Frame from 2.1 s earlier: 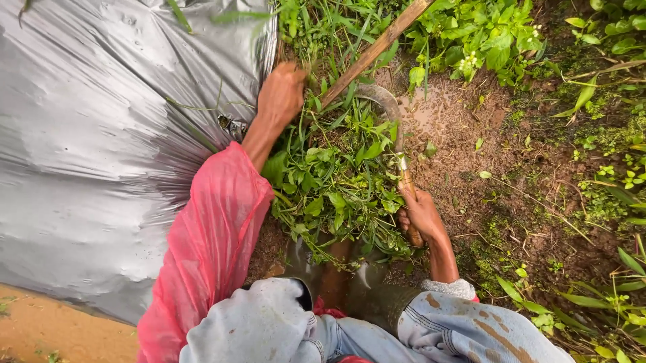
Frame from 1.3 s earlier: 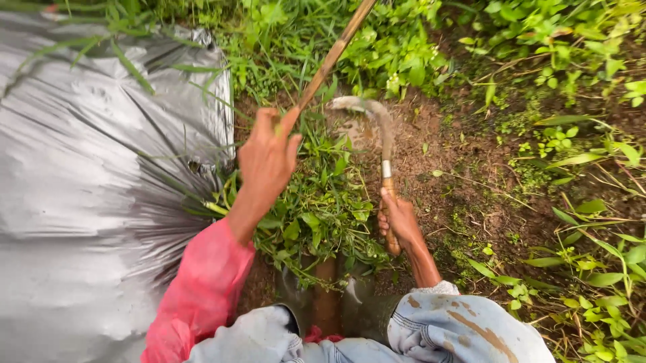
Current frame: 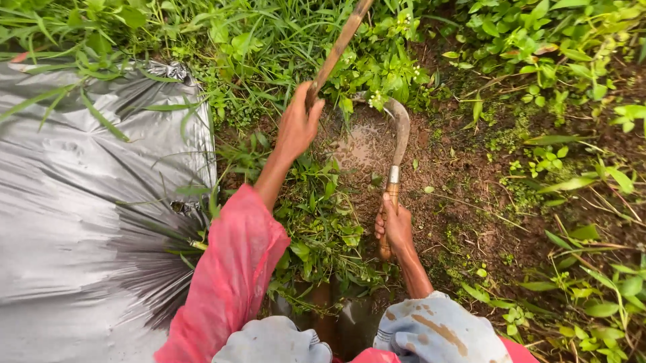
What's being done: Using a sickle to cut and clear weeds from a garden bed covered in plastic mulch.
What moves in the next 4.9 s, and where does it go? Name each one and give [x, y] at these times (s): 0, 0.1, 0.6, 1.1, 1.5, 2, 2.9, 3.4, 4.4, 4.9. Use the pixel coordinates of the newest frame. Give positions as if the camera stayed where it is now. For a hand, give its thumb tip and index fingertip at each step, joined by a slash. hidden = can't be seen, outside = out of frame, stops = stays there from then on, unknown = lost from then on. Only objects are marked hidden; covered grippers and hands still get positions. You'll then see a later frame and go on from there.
sickle with wooden handle: [396, 167] [396, 163] [398, 170] [393, 157] [414, 171] [442, 185] [455, 150] [425, 139] [368, 165] [411, 134]
long wooden stick: [338, 48] [329, 61] [307, 24] [292, 27] stops
pile of cut weeds: [318, 227] [318, 227] [318, 227] [318, 227] [318, 227] [318, 227] [313, 244] [304, 228] [308, 235] [316, 237]
leafy weed clump with white flowers: [382, 69] [382, 69] [382, 69] [382, 69] [382, 69] [382, 69] [382, 69] [382, 69] [356, 87] [361, 81]
left hand: [322, 100]/[318, 89] [300, 128]/[296, 112] [284, 57]/[286, 30] [294, 84]/[288, 59] [353, 162]/[347, 134] [349, 202]/[342, 182] [340, 218]/[331, 212] [334, 204]/[326, 205] [333, 197]/[329, 194] [350, 154]/[353, 139]
right hand: [386, 200]/[382, 210] [385, 194]/[381, 204] [388, 202]/[383, 212] [382, 189]/[374, 197] [396, 197]/[387, 208] [417, 210]/[410, 217] [426, 170]/[416, 178] [410, 163]/[396, 175] [362, 185]/[356, 202] [393, 162]/[388, 177]

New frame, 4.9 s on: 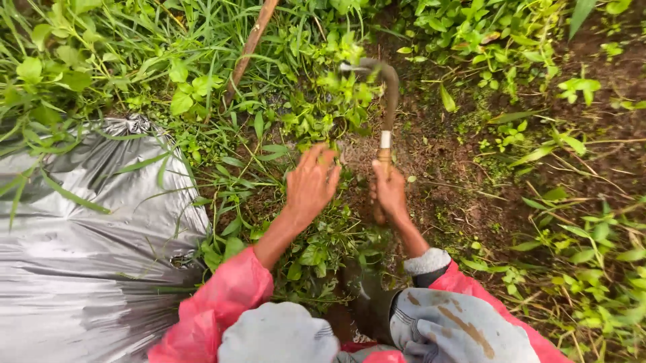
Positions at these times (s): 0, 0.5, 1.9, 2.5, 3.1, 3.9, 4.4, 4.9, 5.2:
sickle with wooden handle: [387, 133] [372, 153] [366, 180] [395, 156] [379, 146] [421, 134] [409, 159] [388, 184] [418, 191]
pile of cut weeds: [313, 247] [313, 247] [299, 230] [307, 233] [302, 228] [315, 229] [313, 233] [315, 230] [318, 234]
leafy weed clump with white flowers: [328, 93] [323, 76] hidden hidden hidden hidden hidden hidden hidden
left hand: [336, 168]/[336, 153] [334, 101]/[318, 91] [240, 211]/[256, 178] [328, 199]/[305, 157] [308, 193]/[311, 168] [320, 180]/[321, 142] [308, 197]/[303, 188] [305, 205]/[306, 182] [331, 210]/[321, 162]
right hand: [375, 163]/[374, 177] [369, 185]/[373, 196] [371, 206]/[372, 221] [388, 185]/[385, 195] [378, 171]/[374, 185] [419, 169]/[410, 172] [403, 187]/[388, 200] [394, 210]/[390, 230] [409, 221]/[405, 232]

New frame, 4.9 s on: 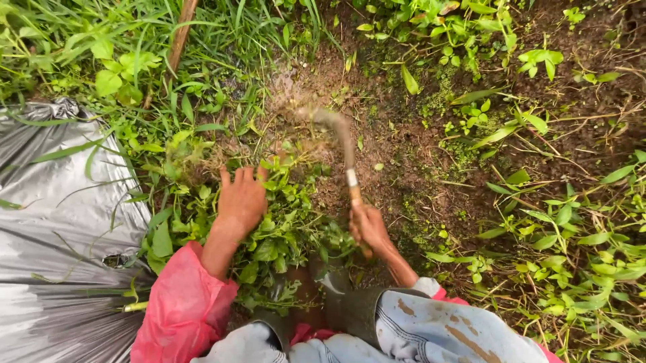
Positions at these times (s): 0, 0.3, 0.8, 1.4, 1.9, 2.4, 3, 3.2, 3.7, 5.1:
sickle with wooden handle: [351, 172] [382, 180] [393, 164] [342, 186] [354, 157] [324, 183] [349, 128] [321, 153] [333, 126] [318, 126]
left hand: [260, 196]/[262, 171] [280, 200]/[268, 147] [287, 246]/[275, 173] [269, 240]/[283, 192] [268, 232]/[278, 204] [269, 232]/[280, 196] [271, 227]/[276, 195] [275, 227]/[271, 193] [282, 227]/[276, 186] [282, 224]/[276, 184]
right hand: [357, 200]/[353, 221] [373, 211]/[369, 223] [381, 194]/[369, 206] [350, 215]/[348, 227] [352, 188]/[345, 203] [332, 212]/[333, 229] [345, 157]/[334, 173] [332, 184]/[328, 193] [331, 155]/[319, 183] [324, 155]/[318, 176]

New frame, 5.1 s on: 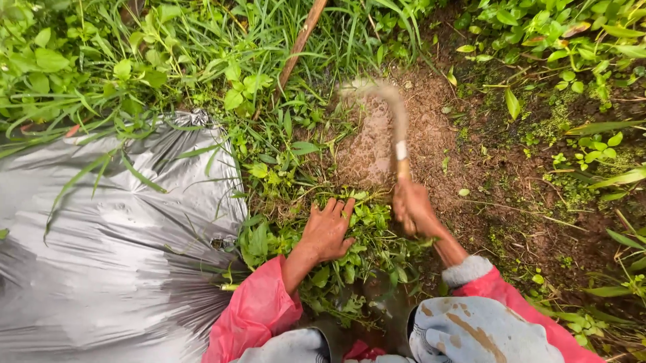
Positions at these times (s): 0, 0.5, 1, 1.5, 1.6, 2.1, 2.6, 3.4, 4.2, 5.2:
sickle with wooden handle: [401, 146] [386, 144] [404, 126] [365, 164] [379, 154] [401, 133] [391, 192] [392, 180] [414, 168] [376, 182]
pile of cut weeds: [338, 237] [338, 243] [339, 243] [339, 246] [342, 245] [340, 246] [343, 247] [344, 247] [343, 248] [331, 252]
left hand: [354, 238]/[353, 199] [355, 239]/[353, 200] [354, 239]/[353, 202] [353, 243]/[354, 206] [354, 242]/[354, 206] [355, 242]/[356, 207] [355, 241]/[355, 206] [355, 244]/[355, 211] [336, 194]/[335, 177] [312, 215]/[307, 217]
right hand: [404, 176]/[395, 196] [393, 167]/[390, 192] [403, 153]/[395, 169] [383, 189]/[386, 208] [393, 182]/[397, 198] [403, 161]/[398, 181] [408, 220]/[410, 237] [406, 211]/[411, 229] [418, 201]/[412, 198] [389, 203]/[385, 210]

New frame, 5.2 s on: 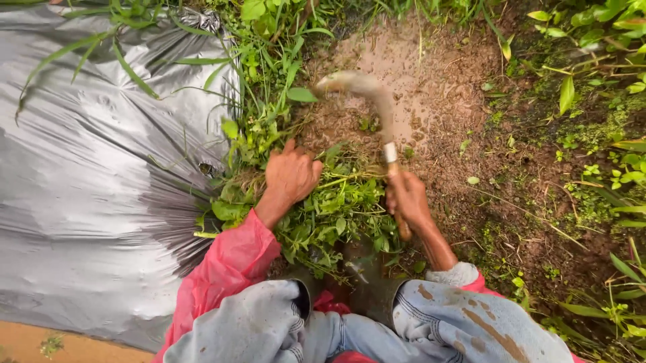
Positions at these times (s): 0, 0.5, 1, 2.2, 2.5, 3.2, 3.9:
sickle with wooden handle: [389, 147] [403, 128] [376, 154] [375, 151] [376, 155] [425, 121] [383, 103]
pile of cut weeds: [323, 207] [311, 220] [310, 216] [311, 211] [313, 211] [318, 210] [321, 207]
left hand: [312, 165]/[306, 166] [301, 186]/[292, 197] [298, 158]/[244, 119] [305, 171]/[305, 163] [307, 171]/[306, 163] [315, 176]/[307, 158] [317, 180]/[309, 161]
right hand: [395, 173]/[389, 179] [400, 154]/[391, 158] [383, 177]/[382, 182] [385, 174]/[379, 179] [388, 175]/[383, 188] [430, 149]/[405, 156] [383, 130]/[371, 148]

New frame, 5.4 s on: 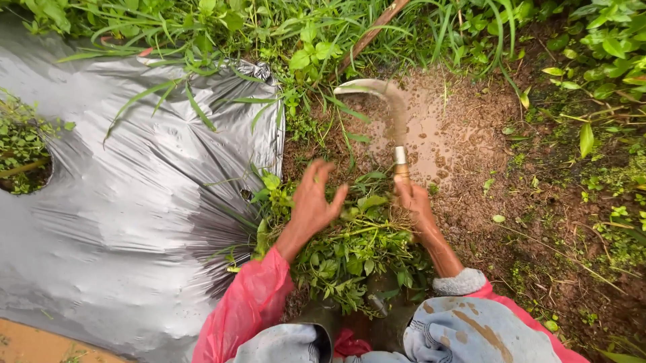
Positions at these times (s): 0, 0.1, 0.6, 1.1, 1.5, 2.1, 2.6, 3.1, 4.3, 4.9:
sickle with wooden handle: [400, 149] [412, 149] [434, 153] [432, 151] [442, 154] [391, 140] [414, 167] [404, 173] [443, 176] [442, 173]
long wooden stick: [372, 32] [372, 32] [372, 32] [372, 32] [372, 32] [372, 32] outside [401, 3] [433, 39] [433, 39]
broad-leaved weed plant: [312, 51] [312, 51] [307, 53] [288, 67] [286, 70] [296, 69] [316, 70] [309, 74] [298, 59] [298, 139]
left hand: [344, 186]/[333, 166] [337, 152]/[325, 133] [322, 81]/[315, 79] [299, 93]/[296, 89] [308, 100]/[302, 98] [307, 97]/[307, 93] [317, 100]/[314, 95] [323, 101]/[313, 99] [307, 81]/[309, 89] [299, 135]/[308, 128]
right hand: [398, 182]/[393, 193] [409, 181]/[406, 195] [431, 185]/[424, 201] [426, 184]/[422, 200] [430, 188]/[424, 197] [399, 170]/[414, 171] [420, 199]/[435, 194] [413, 202]/[429, 199] [445, 207]/[462, 206] [444, 201]/[458, 207]

